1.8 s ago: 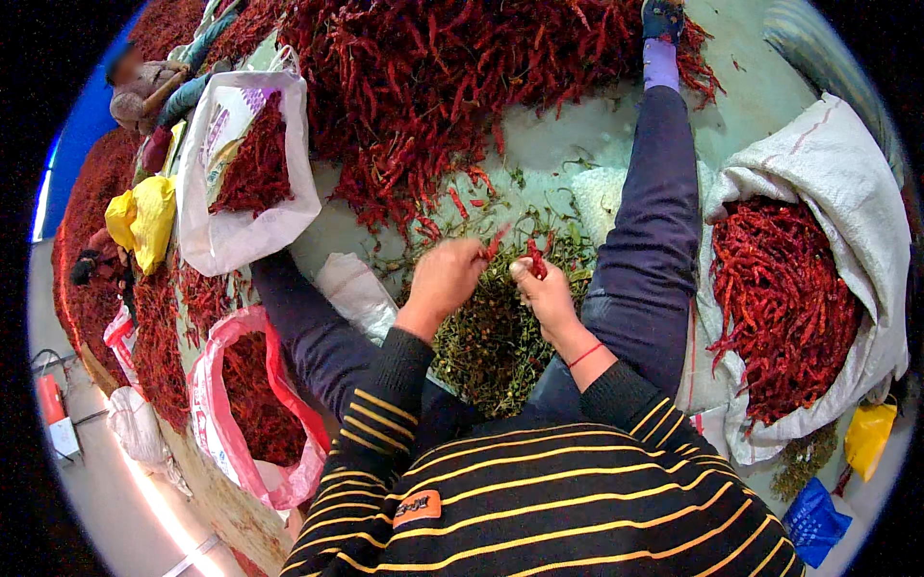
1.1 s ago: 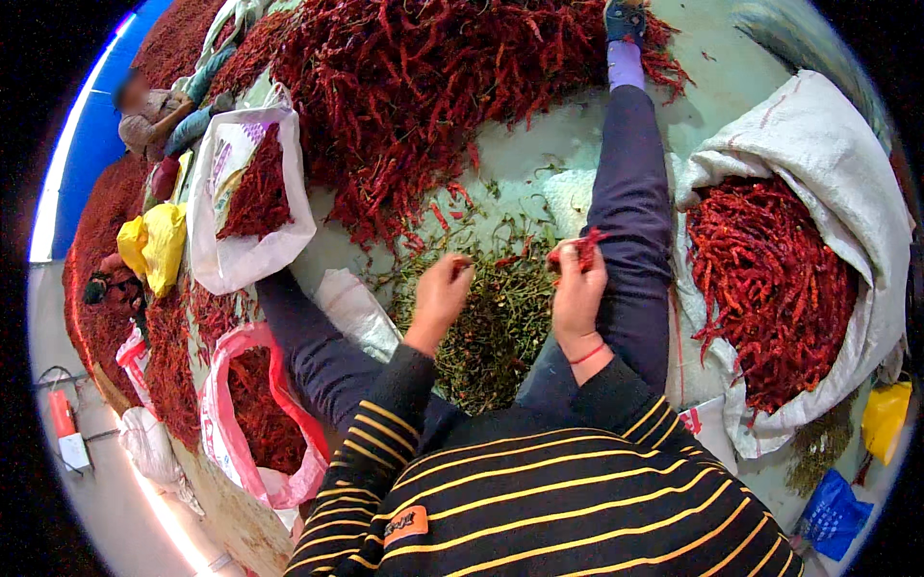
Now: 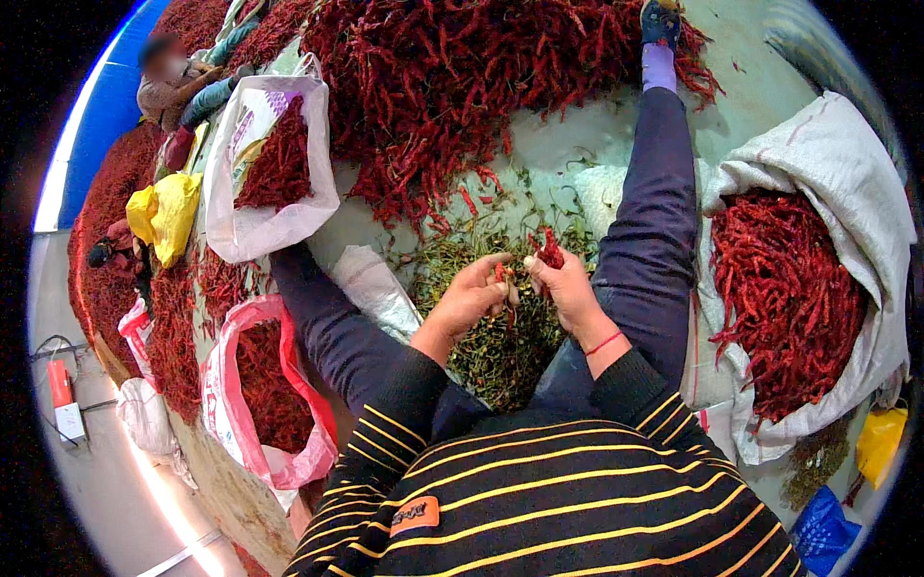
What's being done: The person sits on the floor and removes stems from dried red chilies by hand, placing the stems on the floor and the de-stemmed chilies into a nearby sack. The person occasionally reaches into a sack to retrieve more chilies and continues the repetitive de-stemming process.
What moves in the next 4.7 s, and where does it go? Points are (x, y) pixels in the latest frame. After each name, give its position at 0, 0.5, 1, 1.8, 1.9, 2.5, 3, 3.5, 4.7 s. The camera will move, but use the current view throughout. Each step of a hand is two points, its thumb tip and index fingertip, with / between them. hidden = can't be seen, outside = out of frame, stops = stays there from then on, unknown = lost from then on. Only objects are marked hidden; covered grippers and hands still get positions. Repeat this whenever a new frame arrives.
bunch of dried red chilies: (550, 252) (537, 267) (570, 271) (553, 322) (549, 334) (595, 261) (565, 249) (553, 246) (550, 246)
short dried red chili: (500, 274) (500, 281) (468, 297) (528, 325) (527, 335) hidden hidden hidden hidden
left hand: (506, 288)/(510, 257) (508, 297)/(507, 287) (477, 304)/(472, 304) (524, 347)/(524, 335) (528, 352)/(528, 340) (479, 257)/(475, 260) (490, 223)/(480, 223) (503, 155)/(488, 157) (519, 274)/(513, 272)
right hand: (530, 257)/(532, 264) (518, 278)/(525, 285) (551, 276)/(550, 277) (527, 341)/(526, 324) (527, 349)/(524, 335) (593, 248)/(587, 241) (546, 248)/(544, 240) (538, 242)/(539, 241) (532, 250)/(530, 255)

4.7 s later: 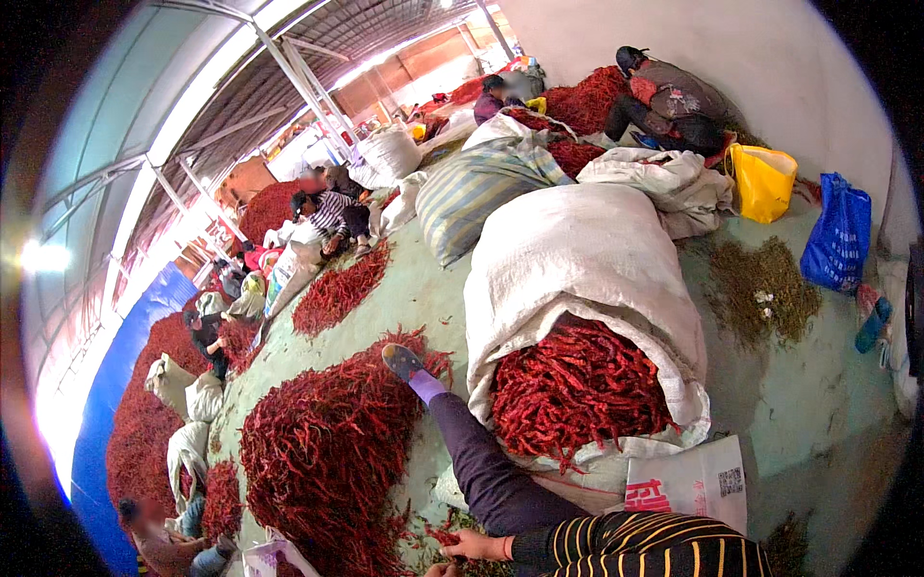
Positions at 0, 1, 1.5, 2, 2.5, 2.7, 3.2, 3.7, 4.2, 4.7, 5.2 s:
bunch of dried red chilies: (446, 538) (458, 554) stops
right hand: (438, 548)/(444, 550) (458, 567)/(468, 557) (462, 572)/(469, 561) (461, 570)/(467, 560) (462, 571)/(469, 560) (461, 572)/(470, 561) (463, 571)/(469, 562) (465, 572)/(468, 561) (464, 572)/(469, 561) (465, 571)/(473, 562) (458, 568)/(470, 561)

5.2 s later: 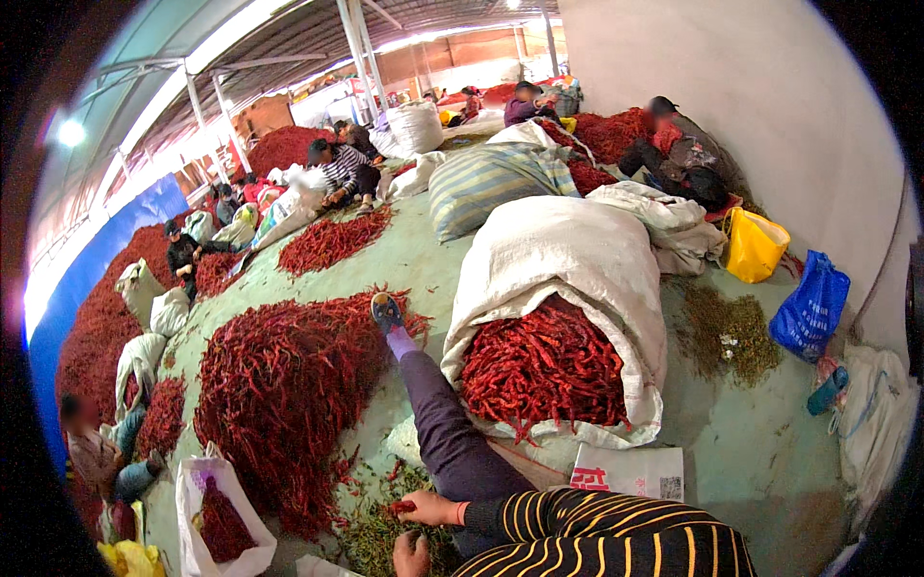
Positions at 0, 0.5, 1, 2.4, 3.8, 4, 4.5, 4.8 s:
bunch of dried red chilies: (403, 508) (415, 477) (416, 475) (411, 479) (403, 487) (401, 493) (405, 498) (406, 500)
thin dried red chili: hidden (420, 511) (381, 511) hidden hidden hidden hidden hidden
left hand: (422, 537)/(415, 537) (423, 519)/(426, 528) (398, 522)/(409, 526) (384, 490)/(377, 487) (384, 519)/(382, 516) (385, 511)/(376, 508) (395, 509)/(392, 514) (392, 518)/(394, 522)
right hand: (399, 516)/(411, 513) (409, 477)/(414, 485) (404, 465)/(408, 474) (404, 487)/(402, 483) (395, 480)/(390, 481) (393, 491)/(389, 493) stops

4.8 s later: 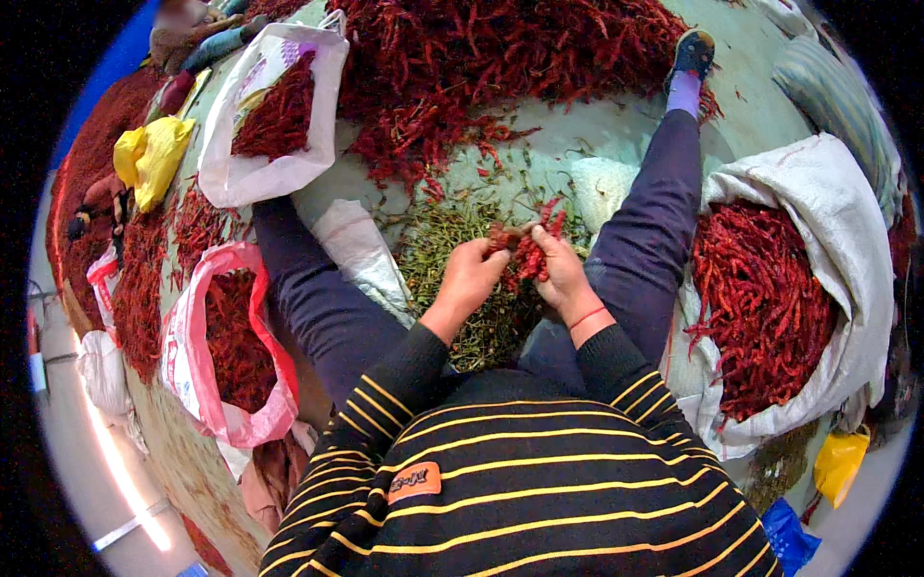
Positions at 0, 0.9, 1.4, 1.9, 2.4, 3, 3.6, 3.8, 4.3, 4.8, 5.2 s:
bunch of dried red chilies: (534, 248) (543, 237) (544, 236) (555, 234) (530, 233) (530, 235) (523, 229) (543, 226) (542, 234) (541, 235) (552, 230)
dried red chili: hidden hidden (498, 172) (501, 166) (500, 247) hidden hidden hidden hidden hidden hidden
long dried red chili: hidden hidden hidden hidden (504, 173) (501, 169) (505, 239) (509, 229) (509, 259) (512, 258) (529, 258)
small dried red chili: hidden hidden hidden hidden (525, 163) (525, 163) (525, 163) (525, 163) (525, 163) (525, 163) (514, 184)
left hand: (499, 253)/(493, 254) (478, 167)/(463, 145) (496, 196)/(499, 178) (495, 174)/(496, 165) (491, 250)/(493, 243) (485, 175)/(478, 169) (504, 252)/(500, 244) (493, 215)/(491, 211) (481, 196)/(479, 196) (513, 168)/(506, 162) (509, 189)/(503, 189)
right hand: (540, 226)/(527, 227) (527, 233)/(531, 240) (524, 232)/(526, 243) (541, 226)/(535, 236) (513, 235)/(517, 250) (511, 238)/(512, 245) (511, 230)/(509, 234) (523, 225)/(522, 238) (517, 235)/(521, 234) (523, 235)/(519, 236) (536, 223)/(533, 226)

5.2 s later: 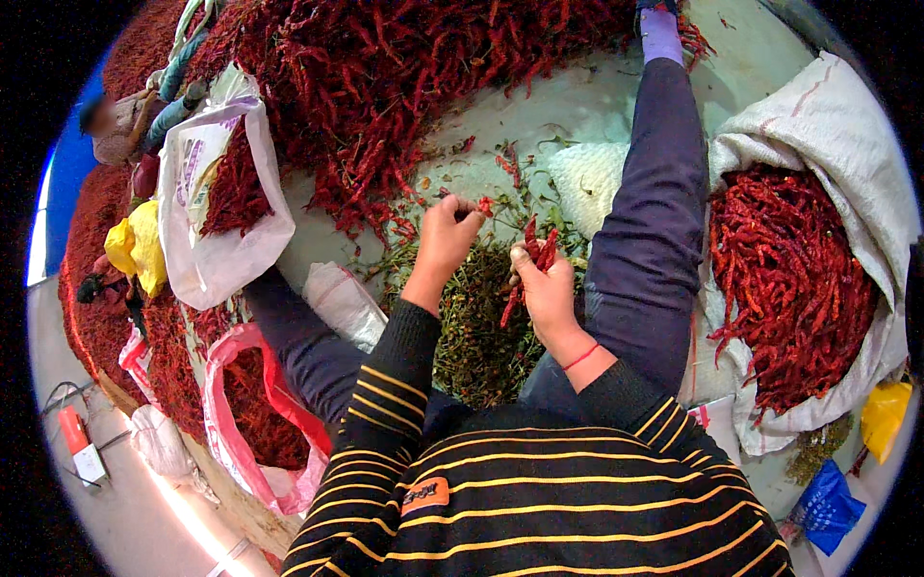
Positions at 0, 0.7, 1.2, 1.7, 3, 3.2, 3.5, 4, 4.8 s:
bunch of dried red chilies: (536, 254) (533, 255) (511, 264) (512, 272) (537, 254) (533, 260) (535, 256) (525, 267) (528, 267)
small dried red chili: (482, 208) (497, 263) (493, 253) hidden hidden hidden hidden hidden hidden
left hand: (480, 212)/(474, 212) (502, 273)/(494, 261) (488, 248)/(492, 257) (506, 170)/(494, 173) (453, 248)/(452, 238) (434, 210)/(431, 205) (443, 193)/(439, 188) (468, 148)/(460, 143) (432, 221)/(423, 213)
right hand: (515, 252)/(514, 253) (509, 255)/(508, 256) (488, 271)/(496, 276) (494, 277)/(501, 276) (517, 251)/(525, 254) (509, 255)/(522, 266) (510, 256)/(521, 264) (503, 266)/(515, 275) (516, 254)/(512, 260)

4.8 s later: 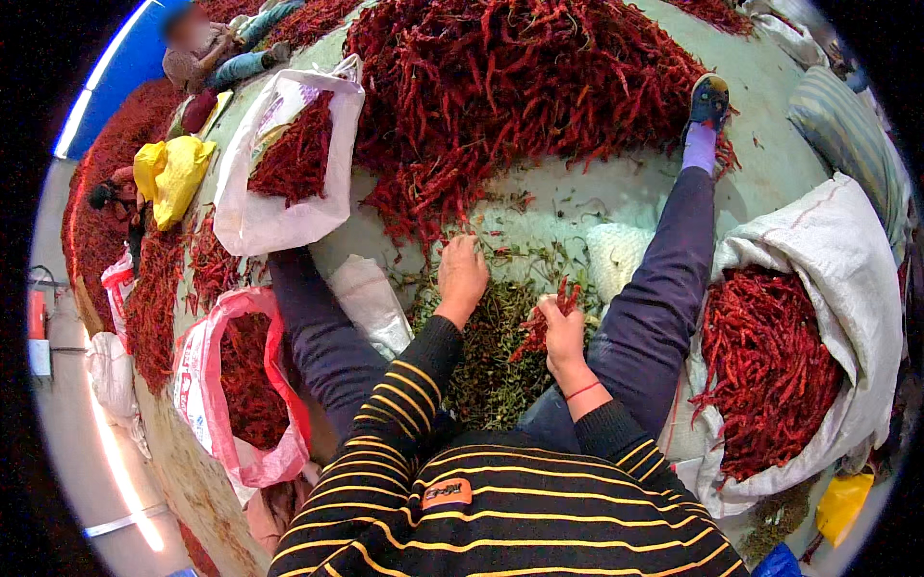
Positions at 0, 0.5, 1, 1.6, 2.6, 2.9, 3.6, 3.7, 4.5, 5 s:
left hand: (477, 252)/(470, 242) (484, 232)/(476, 231) (524, 294)/(517, 293) (508, 320)/(497, 319) (518, 327)/(514, 333) (484, 285)/(476, 280) (520, 302)/(519, 297) (496, 272)/(494, 267) (447, 267)/(444, 265) (380, 279)/(384, 275)
right hand: (544, 299)/(539, 303) (535, 306)/(535, 301) (527, 306)/(525, 301) (523, 306)/(523, 305) (535, 304)/(536, 313) (546, 293)/(543, 296) (543, 293)/(541, 300) (546, 292)/(541, 303) (534, 303)/(531, 302) (534, 300)/(535, 298)

